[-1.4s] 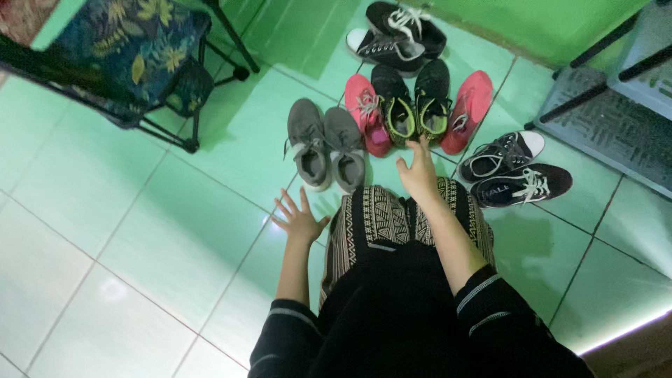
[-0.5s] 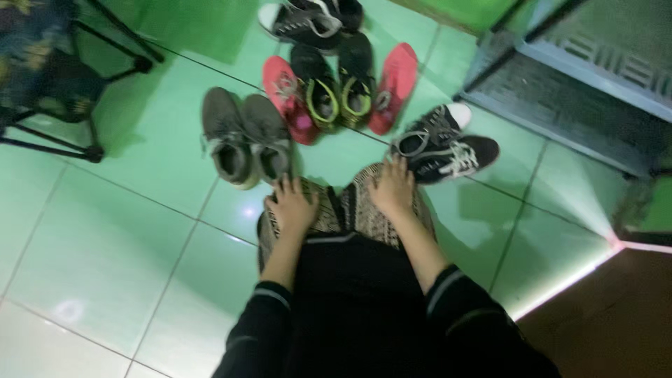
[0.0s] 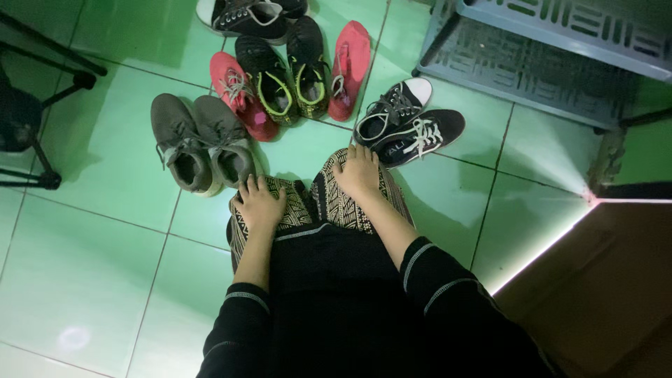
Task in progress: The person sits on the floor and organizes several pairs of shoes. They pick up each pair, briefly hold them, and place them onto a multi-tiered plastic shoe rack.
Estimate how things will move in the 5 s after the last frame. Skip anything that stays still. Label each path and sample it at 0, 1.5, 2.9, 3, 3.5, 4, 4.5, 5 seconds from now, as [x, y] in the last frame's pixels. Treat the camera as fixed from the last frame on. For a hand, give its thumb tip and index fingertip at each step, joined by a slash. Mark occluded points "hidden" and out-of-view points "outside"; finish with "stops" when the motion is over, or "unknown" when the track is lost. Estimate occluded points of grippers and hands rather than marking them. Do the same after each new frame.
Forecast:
black sneaker with white laces and side stripe: [419, 138] [431, 134] [203, 149] [202, 140] [226, 108] [251, 103] [220, 122] [165, 186]
black sneaker with white laces and side stripe: [286, 5] [286, 5] [286, 5] [286, 5] [286, 5] outside outside [252, 94]
left hand: [283, 190]/[259, 175] [279, 190]/[255, 176] [239, 193]/[208, 176] [238, 184]/[207, 170] [258, 145]/[231, 141] [275, 147]/[249, 137] [248, 155]/[224, 148] [212, 224]/[177, 211]
right hand: [336, 164]/[354, 145] [421, 151]/[427, 143] [281, 173]/[281, 145] [293, 134]/[295, 115] outside outside [329, 30]/[319, 33] [305, 172]/[318, 128]

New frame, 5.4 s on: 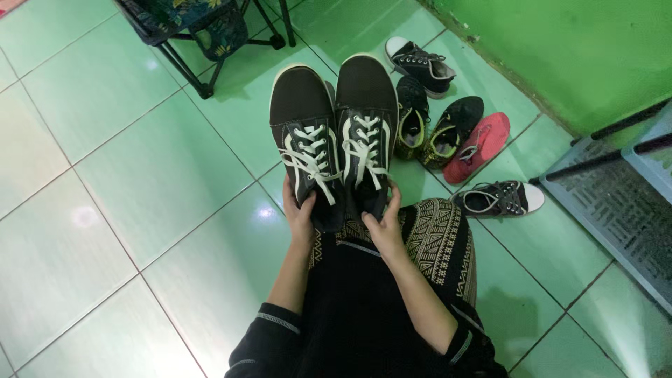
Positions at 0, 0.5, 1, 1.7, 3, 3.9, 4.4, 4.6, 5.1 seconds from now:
black sneaker with white laces and side stripe: [307, 147] [293, 144] [252, 150] [258, 158] [263, 161] [265, 162] [279, 157] [301, 147] [331, 155]
black sneaker with white laces and side stripe: [366, 134] [354, 132] [310, 124] [316, 127] [321, 131] [323, 132] [337, 127] [359, 121] [386, 147]
left hand: [313, 195]/[292, 169] [306, 199]/[280, 170] [276, 206]/[241, 183] [276, 204]/[239, 180] [281, 206]/[245, 182] [282, 207]/[247, 182] [294, 205]/[261, 177] [310, 197]/[279, 171] [333, 201]/[312, 174]
right hand: [365, 212]/[392, 180] [358, 213]/[378, 179] [328, 206]/[345, 167] [331, 202]/[347, 168] [336, 204]/[347, 172] [337, 206]/[347, 173] [348, 201]/[365, 172] [360, 197]/[383, 173] [375, 211]/[395, 187]

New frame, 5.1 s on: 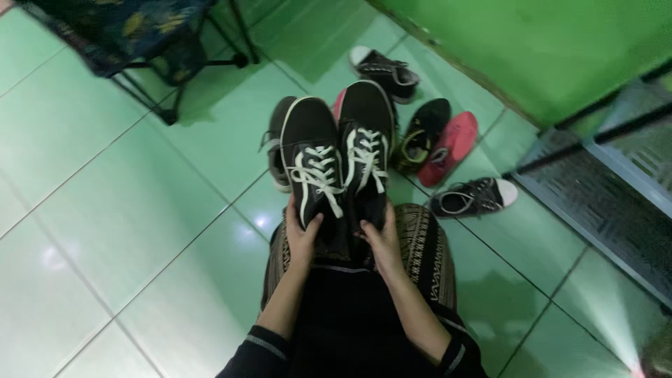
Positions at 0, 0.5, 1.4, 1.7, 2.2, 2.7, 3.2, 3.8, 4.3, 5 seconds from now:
black sneaker with white laces and side stripe: [313, 170] [309, 167] [348, 137] [375, 123] [410, 124] [512, 152] [546, 161] [433, 165] [424, 163] [429, 148]
black sneaker with white laces and side stripe: [366, 155] [365, 160] [417, 133] [447, 123] [482, 135] [585, 188] [598, 208] [465, 188] [451, 184] [454, 183]
left hand: [320, 215]/[296, 191] [312, 217]/[290, 191] [363, 213]/[325, 163] [380, 214]/[348, 150] [397, 210]/[373, 151] [463, 239]/[457, 163] [477, 224]/[485, 155] [404, 187]/[408, 163] [401, 179]/[401, 162] [393, 150]/[399, 148]
right hand: [364, 220]/[381, 194] [362, 231]/[384, 202] [405, 225]/[435, 187] [423, 221]/[458, 187] [443, 229]/[481, 202] [501, 272]/[551, 253] [499, 266]/[568, 266] [427, 214]/[454, 216] [452, 193]/[460, 185] [449, 165]/[443, 158]

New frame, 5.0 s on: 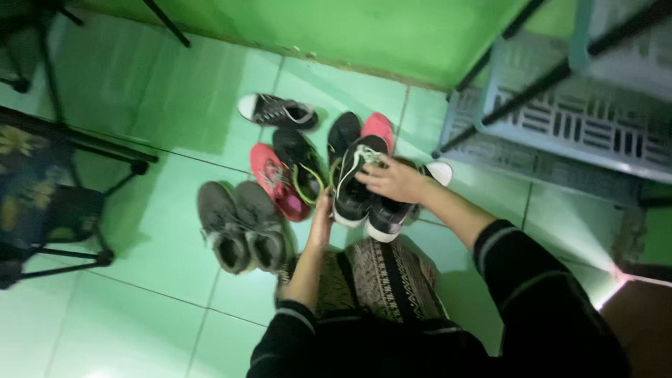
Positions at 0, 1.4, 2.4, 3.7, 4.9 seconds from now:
black sneaker with white laces and side stripe: [357, 178] outside hidden outside hidden
black sneaker with white laces and side stripe: [394, 205] outside [496, 118] outside hidden
left hand: [325, 197]/[330, 185] [186, 61]/[243, 34] [365, 113]/[399, 98] outside unknown
right hand: [382, 190]/[373, 184] outside outside outside outside

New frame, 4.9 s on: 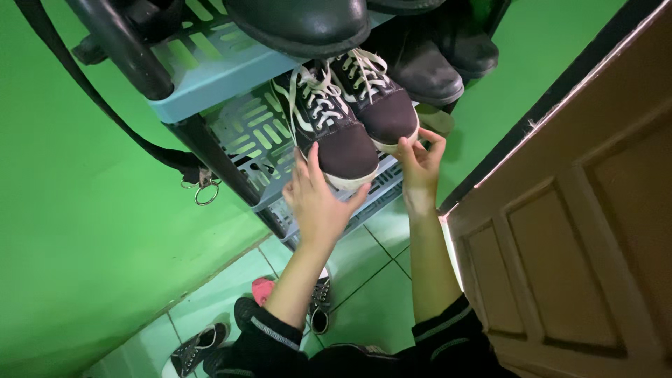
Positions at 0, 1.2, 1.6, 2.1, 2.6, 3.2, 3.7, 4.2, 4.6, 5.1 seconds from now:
left hand: [368, 185]/[311, 143] [372, 201]/[317, 160] [335, 286]/[301, 251] outside outside outside outside outside outside outside
right hand: [405, 140]/[419, 130] [406, 147]/[430, 131] [333, 249]/[344, 226] [313, 344]/[318, 301] outside/[291, 346] outside/[269, 377] outside outside outside outside

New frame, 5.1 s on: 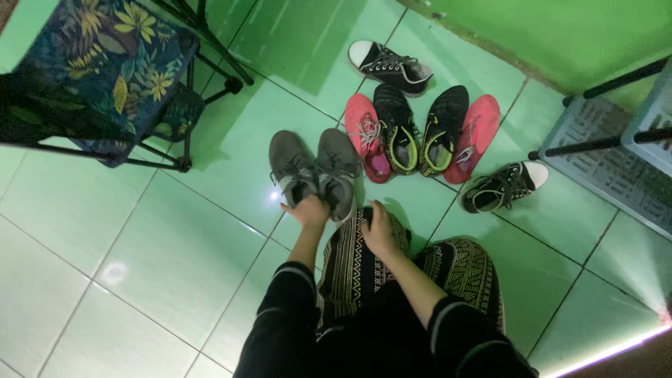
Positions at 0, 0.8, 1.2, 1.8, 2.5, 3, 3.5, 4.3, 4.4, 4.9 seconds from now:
gray knit sneaker: [293, 170] [307, 177] [314, 203] [295, 204] [306, 206] [313, 203] [319, 201] [316, 199] [316, 200] [328, 234]
gray knit sneaker: [337, 173] [372, 174] [372, 187] [358, 172] [365, 170] [371, 169] [378, 165] [384, 171] [383, 173] [374, 187]
left hand: [323, 203]/[316, 208] [357, 291]/[343, 289] [349, 326]/[345, 305] [341, 338]/[337, 324] [347, 345]/[345, 329] [353, 347]/[350, 330] [357, 343]/[356, 327] [356, 357]/[365, 344] [357, 358]/[367, 344] [372, 349]/[370, 339]
right hand: [365, 221]/[373, 199] [391, 259]/[405, 221] [392, 264]/[392, 230] [379, 238]/[374, 229] [389, 238]/[385, 230] [395, 241]/[392, 230] [398, 250]/[398, 221] [410, 281]/[414, 239] [410, 282]/[415, 239] [401, 283]/[413, 240]

